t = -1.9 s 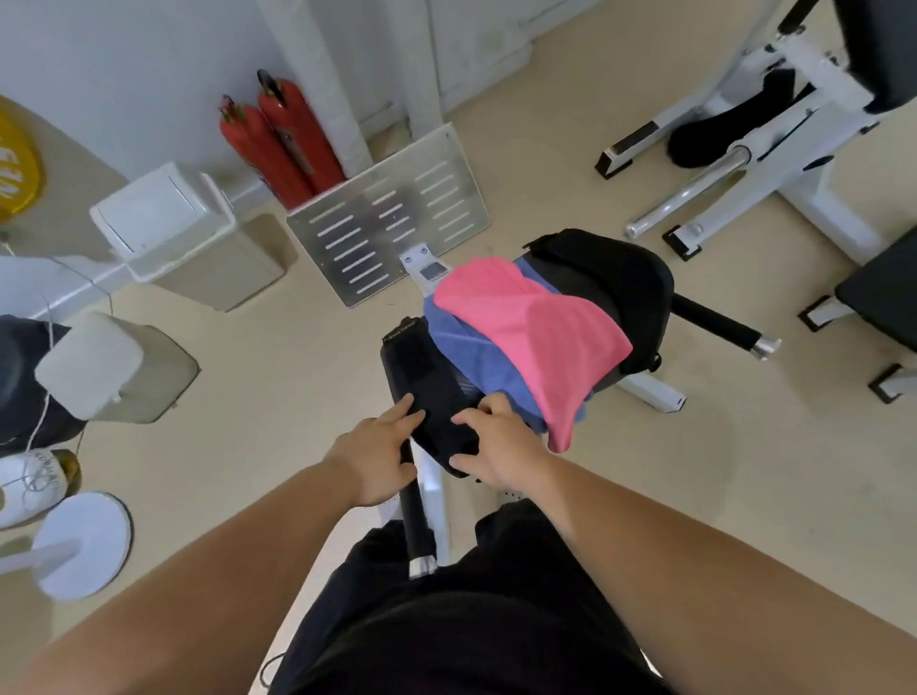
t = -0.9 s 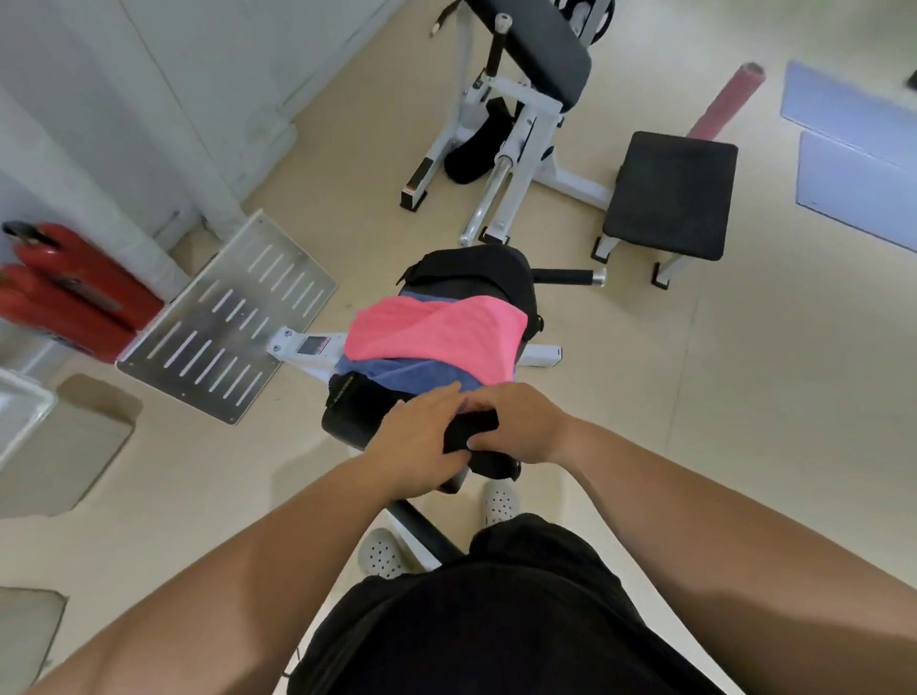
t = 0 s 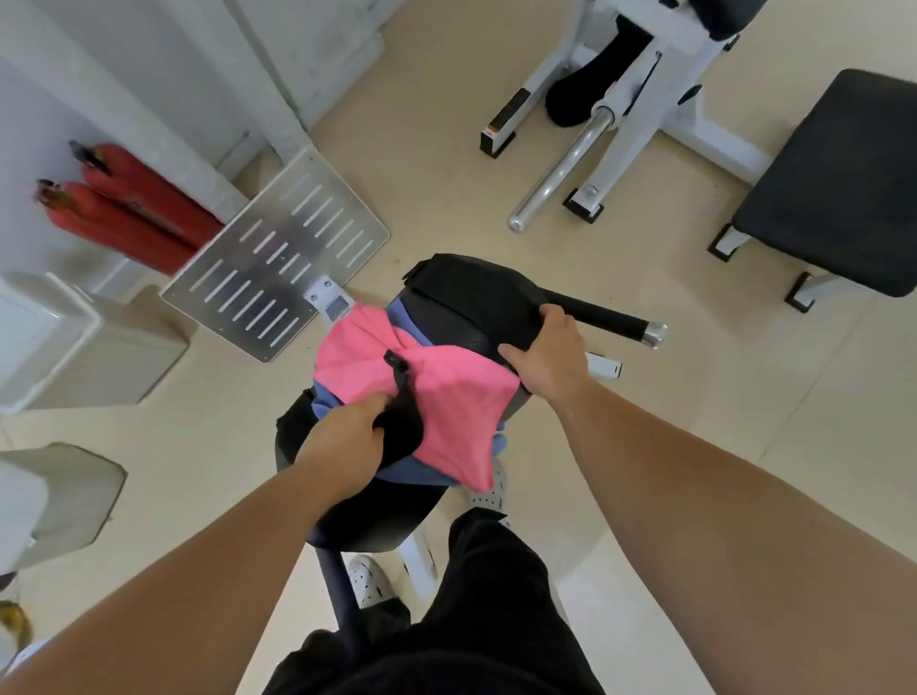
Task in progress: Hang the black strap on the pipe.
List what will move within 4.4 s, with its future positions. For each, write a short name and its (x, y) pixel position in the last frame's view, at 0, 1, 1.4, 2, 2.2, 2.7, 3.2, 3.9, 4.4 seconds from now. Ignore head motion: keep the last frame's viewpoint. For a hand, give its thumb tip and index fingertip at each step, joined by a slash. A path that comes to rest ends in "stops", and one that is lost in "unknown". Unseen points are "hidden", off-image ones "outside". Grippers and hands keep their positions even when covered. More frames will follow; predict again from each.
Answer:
black strap: (393, 427) (300, 426) (67, 525) outside outside outside outside outside outside
black strap: (487, 291) (366, 296) (109, 486) outside outside (13, 641) (55, 641) outside outside
left hand: (372, 420)/(386, 408) (259, 435)/(271, 438) outside outside outside outside outside outside outside
right hand: (501, 345)/(541, 311) (383, 301)/(363, 308) (30, 536)/(35, 543) outside outside outside outside outside outside

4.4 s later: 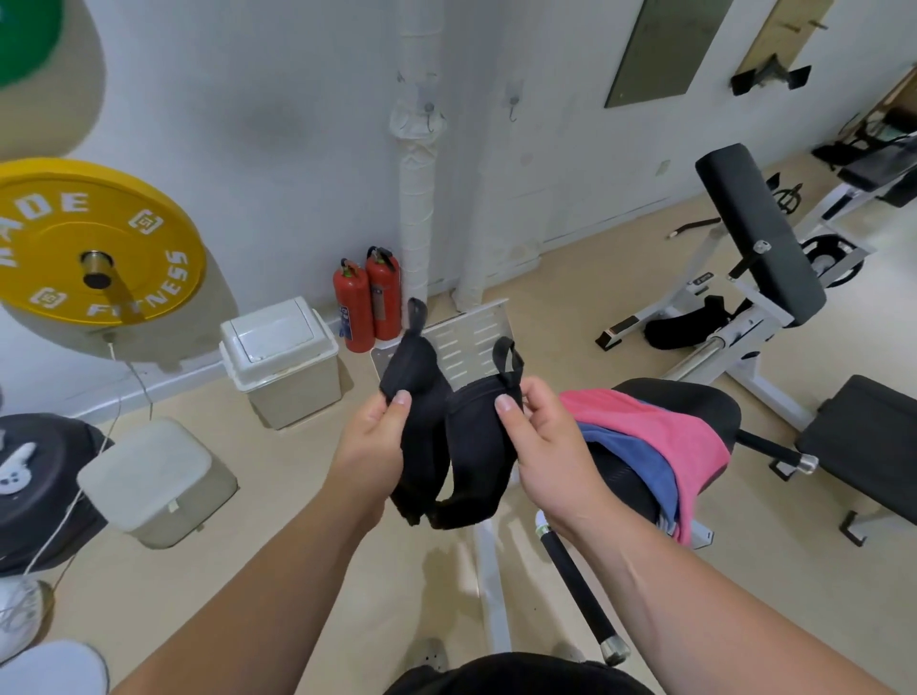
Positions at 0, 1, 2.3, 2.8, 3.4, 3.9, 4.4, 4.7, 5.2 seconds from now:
black strap: (420, 423) (357, 426) (446, 202) (445, 177) (484, 193) (506, 184) (496, 196) stops
black strap: (480, 441) (390, 432) (451, 205) (452, 177) (488, 194) (510, 185) (500, 196) stops
left hand: (406, 392)/(429, 385) (339, 328)/(357, 311) (445, 102)/(446, 101) (455, 79)/(454, 81) (504, 112)/(504, 111) (510, 121)/(514, 126) (506, 127)/(508, 131) (503, 127)/(505, 127) (477, 106)/(478, 102)
right hand: (498, 398)/(492, 408) (342, 301)/(354, 309) (444, 103)/(448, 101) (462, 83)/(458, 81) (507, 108)/(504, 108) (521, 120)/(520, 123) (514, 124)/(512, 130) (515, 123)/(513, 131) (509, 114)/(507, 124)

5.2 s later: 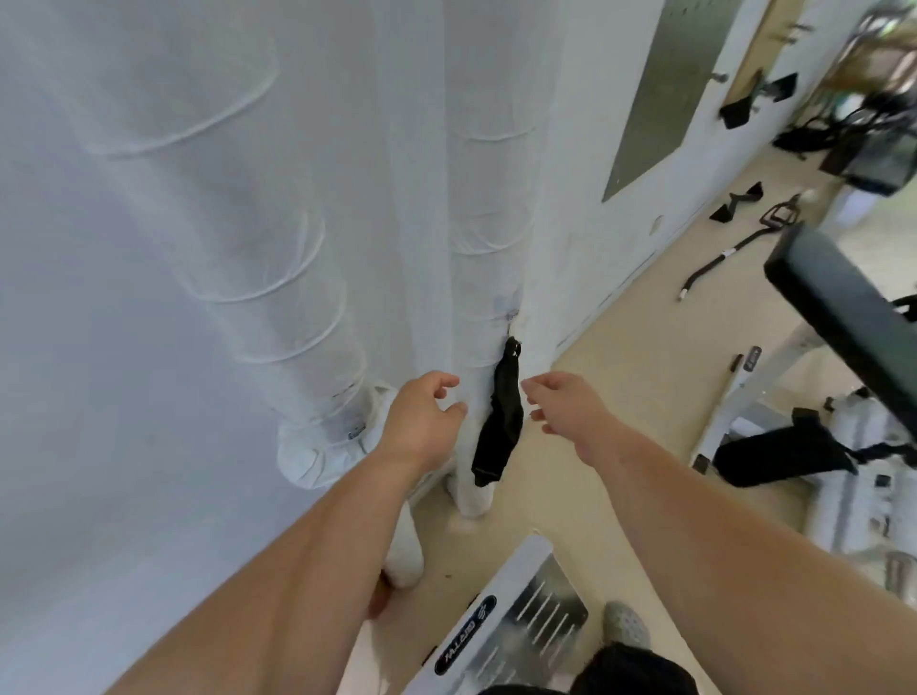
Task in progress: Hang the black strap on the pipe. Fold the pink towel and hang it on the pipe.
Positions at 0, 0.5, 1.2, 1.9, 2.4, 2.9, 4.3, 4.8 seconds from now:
left hand: (459, 399)/(456, 378) (486, 554)/(486, 523) outside outside outside unknown
right hand: (526, 384)/(524, 395) (605, 611)/(600, 609) outside outside outside unknown

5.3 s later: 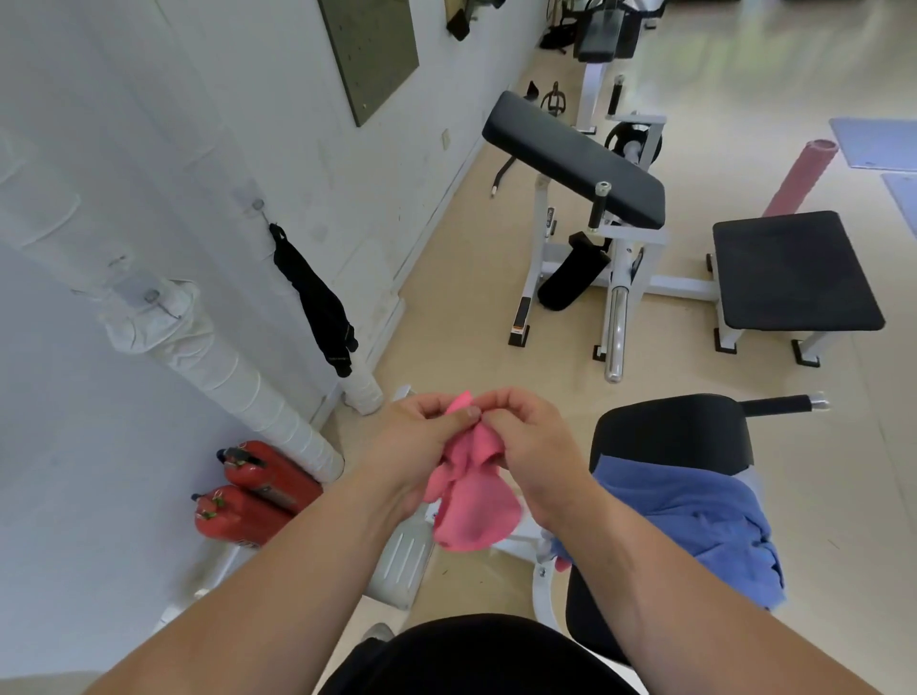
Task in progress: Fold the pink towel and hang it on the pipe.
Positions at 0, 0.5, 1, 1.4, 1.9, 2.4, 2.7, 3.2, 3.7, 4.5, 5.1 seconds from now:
pink towel: (470, 480) (455, 464) (463, 489) (499, 509) (450, 458) (433, 426) (436, 410) (446, 399) (473, 414) (464, 452) (439, 458)
left hand: (475, 414)/(481, 410) (441, 422)/(465, 411) (442, 427)/(450, 451) (461, 428)/(473, 445) (393, 376)/(404, 397) (311, 375)/(326, 394) (304, 375)/(319, 394) (313, 336)/(335, 345) (365, 373)/(376, 386) (459, 385)/(471, 390) (415, 386)/(433, 388)
right hand: (492, 420)/(471, 414) (457, 430)/(458, 431) (459, 437)/(467, 441) (466, 429)/(481, 435) (467, 478)/(480, 457) (524, 411)/(536, 417) (552, 356)/(557, 368) (583, 321)/(577, 292) (560, 351)/(558, 328) (474, 404)/(465, 372) (473, 438)/(474, 417)

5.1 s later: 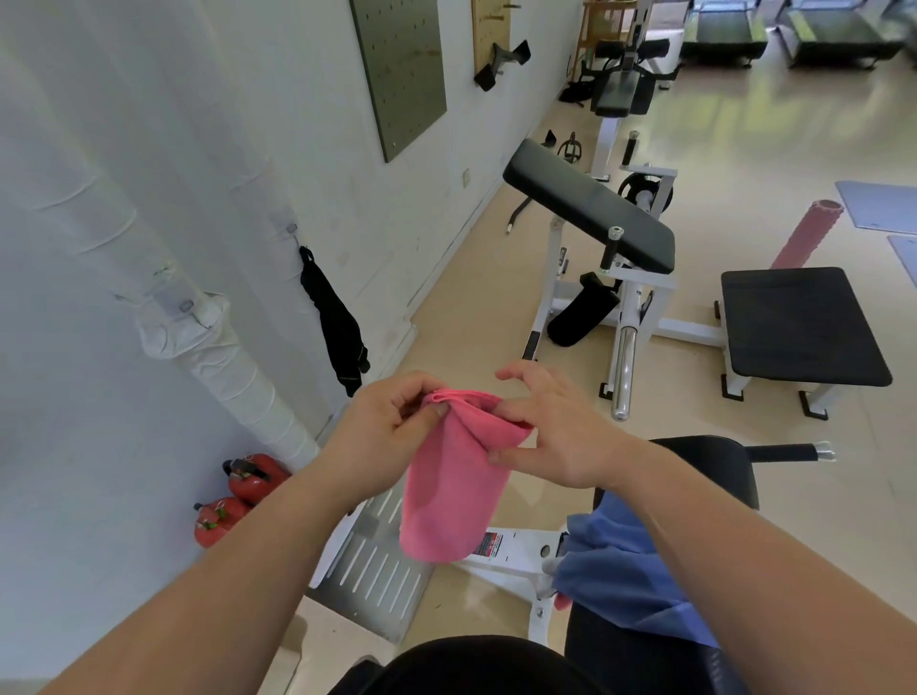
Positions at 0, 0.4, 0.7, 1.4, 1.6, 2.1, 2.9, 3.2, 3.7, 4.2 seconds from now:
pink towel: (456, 473) (474, 443) (484, 422) (466, 424) (451, 402) (432, 388) (462, 433) (470, 446) (482, 445) (480, 472)
left hand: (438, 403)/(455, 405) (405, 396)/(414, 407) (410, 377)/(415, 355) (456, 336)/(525, 348) (437, 323)/(486, 355) (369, 300)/(426, 291) (357, 408)/(377, 366) (408, 442)/(433, 385) (504, 473)/(499, 405) (435, 435)/(479, 403)
right hand: (489, 456)/(490, 438) (503, 398)/(529, 406) (520, 354)/(525, 324) (519, 424)/(507, 411) (479, 448)/(464, 422) (475, 446)/(463, 429) (559, 449)/(539, 430) (525, 449)/(501, 405) (497, 433)/(491, 390) (495, 430)/(501, 342)

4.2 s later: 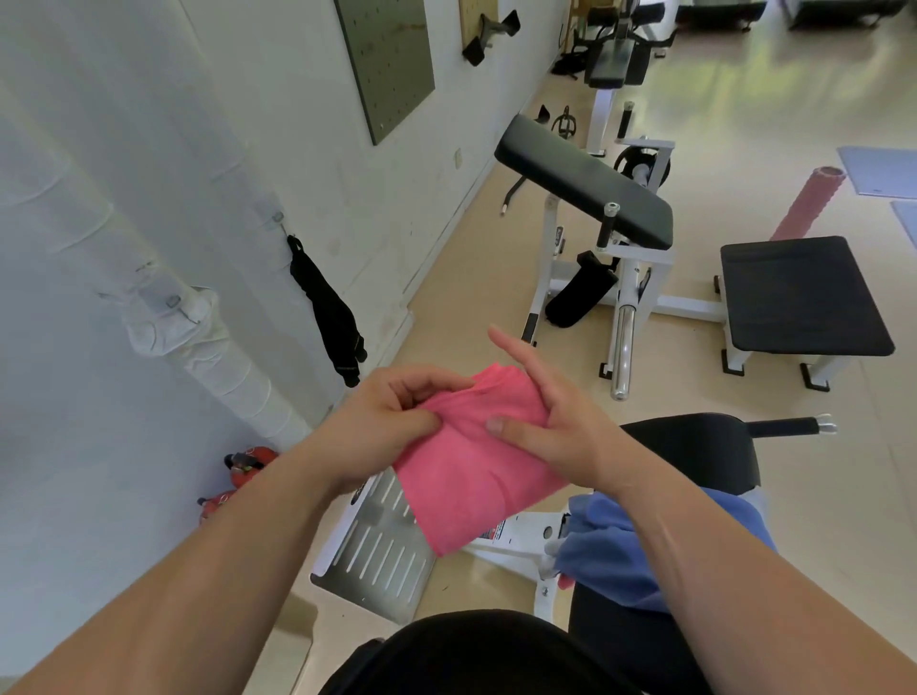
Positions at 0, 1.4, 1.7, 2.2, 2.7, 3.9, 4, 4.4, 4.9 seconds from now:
pink towel: (473, 461) (247, 336) (170, 343) (148, 321) (185, 309) (187, 307) (186, 306) (183, 313) (190, 302)
left hand: (427, 425)/(470, 391) (222, 359)/(219, 338) (145, 360)/(133, 349) (141, 341)/(120, 306) (188, 334)/(156, 302) (197, 322)/(151, 305) (194, 315)/(150, 305) (196, 330)/(143, 327) (174, 328)/(164, 324)
right hand: (487, 418)/(490, 327) (291, 355)/(268, 320) (208, 336)/(211, 328) (182, 305)/(160, 300) (208, 312)/(196, 293) (205, 316)/(203, 298) (205, 316)/(202, 298) (205, 319)/(203, 300) (211, 302)/(212, 298)

